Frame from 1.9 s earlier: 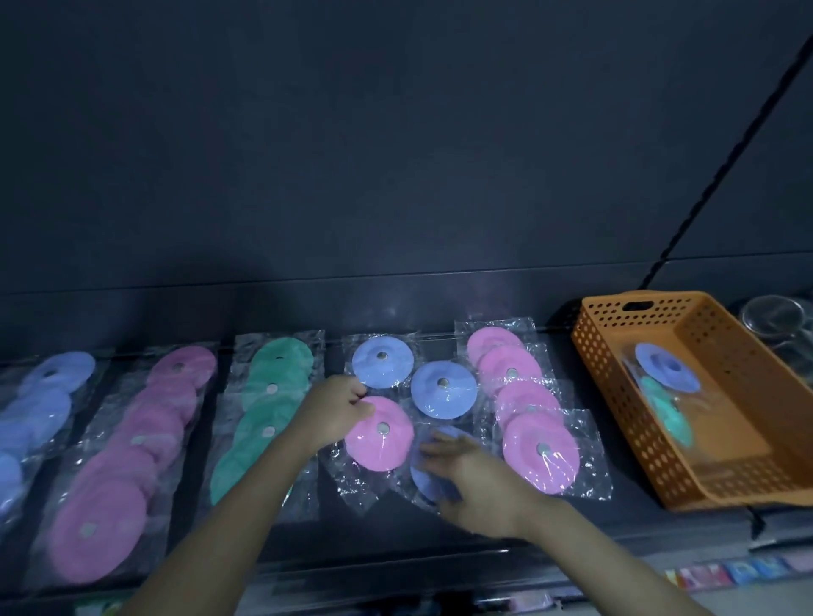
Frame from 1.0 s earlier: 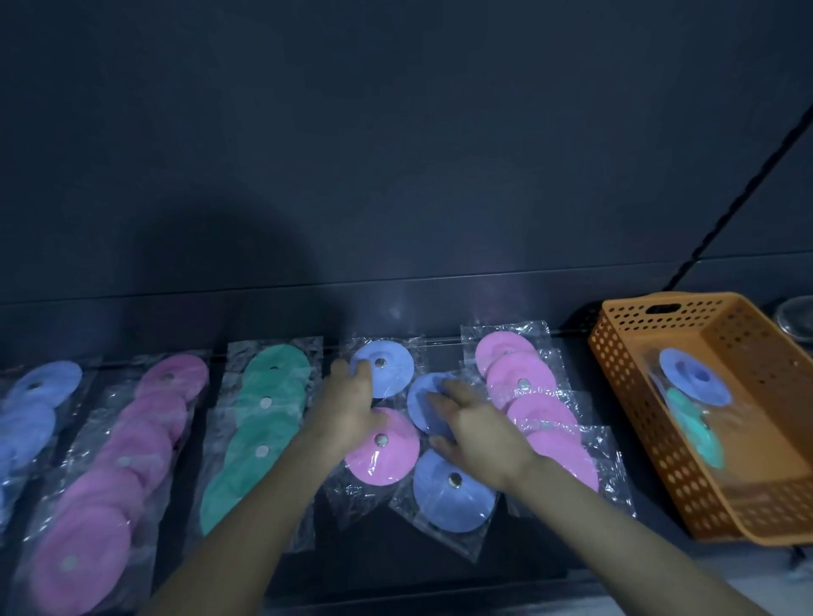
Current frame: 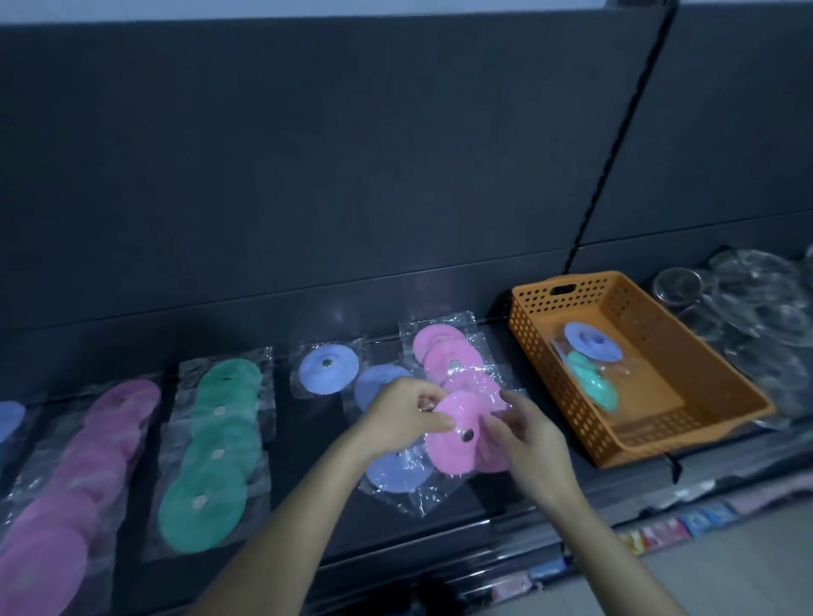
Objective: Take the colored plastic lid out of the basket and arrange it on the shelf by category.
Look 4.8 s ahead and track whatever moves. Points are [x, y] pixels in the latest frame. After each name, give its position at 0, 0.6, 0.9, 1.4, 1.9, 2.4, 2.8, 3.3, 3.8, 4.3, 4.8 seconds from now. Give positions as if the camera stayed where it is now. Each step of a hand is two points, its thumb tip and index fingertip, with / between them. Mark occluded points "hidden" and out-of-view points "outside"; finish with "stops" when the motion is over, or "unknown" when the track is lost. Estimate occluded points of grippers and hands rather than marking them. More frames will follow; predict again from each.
pink lid in clear wrapper: [461, 433] [501, 457] [520, 456] stops
blue lid in clear wrapper: [380, 386] [380, 386] [390, 389] [388, 378] [330, 384] stops
blue lid in clear wrapper: [398, 465] [398, 465] [398, 465] [392, 457] [386, 457] [368, 451] [358, 425] [361, 430] [351, 420] [341, 411] [334, 433]
left hand: [453, 423]/[453, 412] [432, 402]/[441, 392] [363, 395]/[368, 400] [363, 400]/[359, 399] [303, 404]/[291, 382] [334, 404]/[303, 372] [296, 386]/[295, 382] [287, 398]/[298, 390] [287, 390]/[297, 387] [283, 387]/[297, 385] [305, 394]/[305, 377]
right hand: [486, 420]/[492, 395] [487, 483]/[490, 432] [442, 462]/[442, 422] [406, 482]/[394, 445] [376, 469]/[376, 425] [369, 461]/[343, 412] [354, 442]/[345, 385] [383, 392]/[387, 405] [387, 397]/[380, 392] [383, 398]/[379, 388] [344, 425]/[356, 383]

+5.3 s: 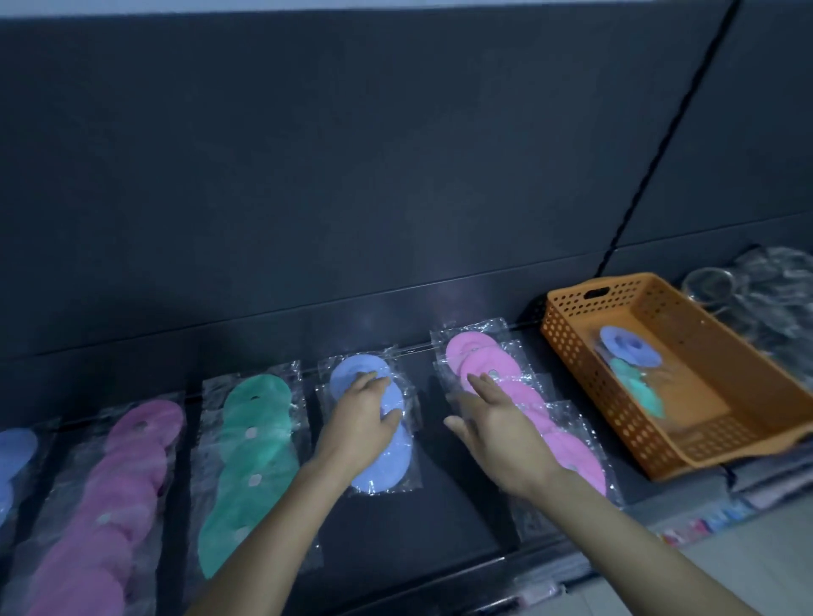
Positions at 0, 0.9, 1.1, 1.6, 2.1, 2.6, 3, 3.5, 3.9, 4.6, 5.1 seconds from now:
green lid in clear wrapper: [639, 390] [639, 390] [645, 390] [639, 356] [603, 288] [494, 328] [414, 369] [382, 402] [310, 474] [262, 559] [259, 540]
blue lid in clear wrapper: [630, 347] [630, 345] [624, 346] [625, 339] [636, 297] [560, 317] [494, 369] [445, 421] [436, 424] [427, 443] [424, 444]
blue lid in clear wrapper: hidden hidden hidden [595, 383] [585, 333] [503, 370] [439, 408] [411, 440] [407, 452] [397, 473] [394, 474]
left hand: [396, 401]/[386, 368] [662, 367]/[613, 350] [664, 398]/[589, 362] [640, 356]/[623, 339] [585, 295]/[572, 278] [483, 341]/[467, 333] [409, 385]/[398, 375] [375, 417]/[364, 417] [298, 488]/[284, 484] [269, 575]/[176, 565] [308, 530]/[251, 496]
right hand: [447, 416]/[453, 392] [662, 372]/[645, 334] [652, 374]/[634, 331] [653, 360]/[636, 325] [669, 315]/[680, 315] [594, 333]/[594, 327] [524, 388]/[515, 376] [444, 430]/[439, 416] [438, 449]/[438, 435] [430, 462]/[445, 459] [427, 463]/[433, 457]

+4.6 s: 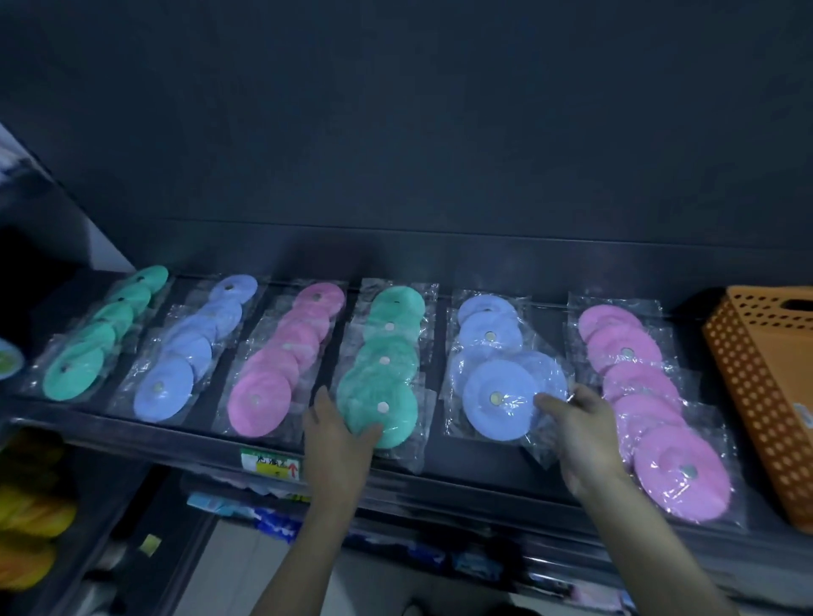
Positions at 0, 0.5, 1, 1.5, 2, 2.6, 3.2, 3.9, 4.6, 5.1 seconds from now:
blue lid in clear wrapper: [536, 384] [531, 382] [526, 376] [531, 375] [533, 370] [523, 426] [492, 437] [487, 444] stops
blue lid in clear wrapper: [499, 399] [497, 397] [492, 398] [496, 399] [498, 410] [479, 404] [486, 396] stops
left hand: [381, 426]/[325, 390] [415, 410]/[379, 370] [398, 414]/[343, 364] [398, 395]/[361, 340] [480, 405]/[459, 356] [454, 364]/[468, 336] [470, 367]/[465, 344] [379, 377]/[371, 345] [353, 372]/[356, 355] [434, 371]/[441, 342]
right hand: [535, 397]/[551, 398] [532, 396]/[540, 391] [526, 393]/[529, 380] [530, 393]/[531, 383] [533, 388]/[538, 377] [549, 403]/[549, 417] [492, 435]/[521, 370] [482, 423]/[510, 365] [382, 442]/[400, 379] [492, 424]/[506, 381]

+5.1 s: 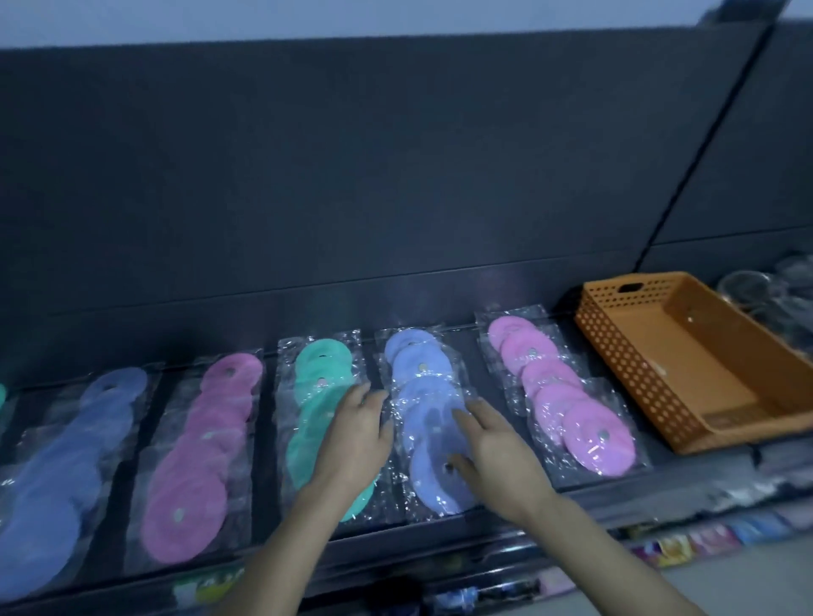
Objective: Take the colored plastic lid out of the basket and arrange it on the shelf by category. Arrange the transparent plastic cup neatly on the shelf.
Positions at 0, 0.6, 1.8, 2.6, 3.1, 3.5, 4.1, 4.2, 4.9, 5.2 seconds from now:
small transparent cup: hidden hidden hidden [754, 311] [808, 319] [778, 300] [794, 303] [781, 308] [723, 310] [702, 309]
small transparent cup: hidden [766, 325] [766, 325] [766, 325] [766, 325] [790, 322] outside stops
left hand: [383, 415]/[382, 385] [559, 438]/[547, 406] outside/[787, 302] [767, 323]/[742, 303] [808, 308]/[789, 281] [808, 303]/[767, 273] [797, 296]/[774, 278] [779, 295]/[758, 288] [742, 316]/[700, 300] [711, 318]/[678, 295]
right hand: [450, 449]/[451, 405] [602, 455]/[595, 419] [812, 399]/[800, 359] outside outside outside outside outside [776, 289]/[754, 261] [759, 305]/[734, 280]

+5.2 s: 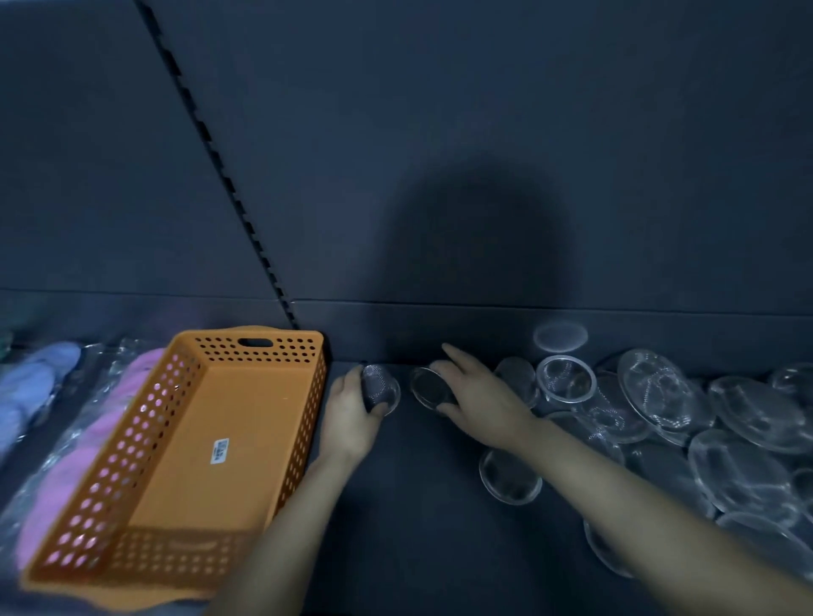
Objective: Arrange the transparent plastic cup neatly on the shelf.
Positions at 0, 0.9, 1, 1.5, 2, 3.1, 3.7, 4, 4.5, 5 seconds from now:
small transparent cup: [432, 387] [453, 387] [452, 390] [445, 397] [451, 391] stops
small transparent cup: [511, 474] [511, 474] [511, 474] [511, 474] [513, 471] [405, 449] [395, 445] stops
small transparent cup: [565, 381] [565, 381] [565, 381] [565, 381] [565, 381] [565, 381] [564, 380] [570, 378] [551, 390] [464, 457]
left hand: [383, 404]/[360, 365] [389, 409]/[368, 366] [390, 411]/[367, 367] [392, 399]/[369, 354] [513, 470]/[498, 421] [414, 464]/[389, 415] [444, 432]/[433, 383] [505, 429]/[503, 373] [488, 414]/[483, 364] [404, 424]/[399, 391]
right hand: [441, 404]/[431, 361] [445, 397]/[437, 366] [444, 398]/[429, 380] [439, 400]/[448, 355] [540, 410]/[508, 371] [546, 483]/[549, 430] [560, 424]/[552, 391] [584, 410]/[573, 402] [576, 380]/[560, 381] [494, 433]/[482, 429]

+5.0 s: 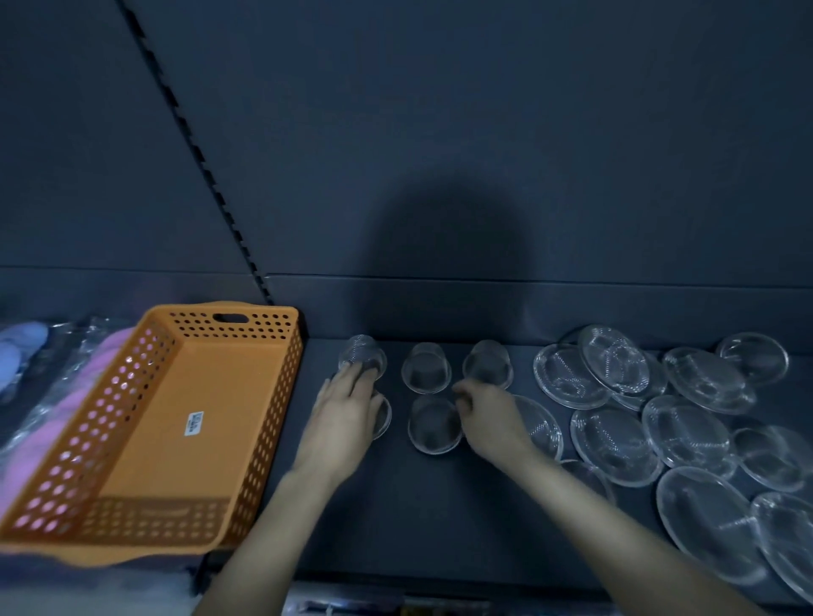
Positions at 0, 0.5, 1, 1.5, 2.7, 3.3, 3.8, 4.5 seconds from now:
small transparent cup: [434, 424] [421, 416] [420, 415] [429, 414] stops
transparent cup: [586, 486] [586, 486] [586, 486] hidden outside outside outside [501, 458]
transparent cup: [771, 457] [771, 457] [771, 457] [771, 457] [771, 457] [787, 464] [714, 398] [427, 445]
left hand: [376, 392]/[372, 362] [373, 390]/[365, 353] [363, 395]/[347, 364] [446, 421]/[449, 393] [754, 465]/[759, 429] [802, 483]/[812, 425] [741, 424]/[717, 352] [442, 471]/[427, 414]
right hand: [462, 400]/[452, 398] [401, 413]/[419, 357] [416, 424]/[424, 376] [529, 434]/[522, 411] outside outside [807, 439]/outside [490, 460]/[503, 423]

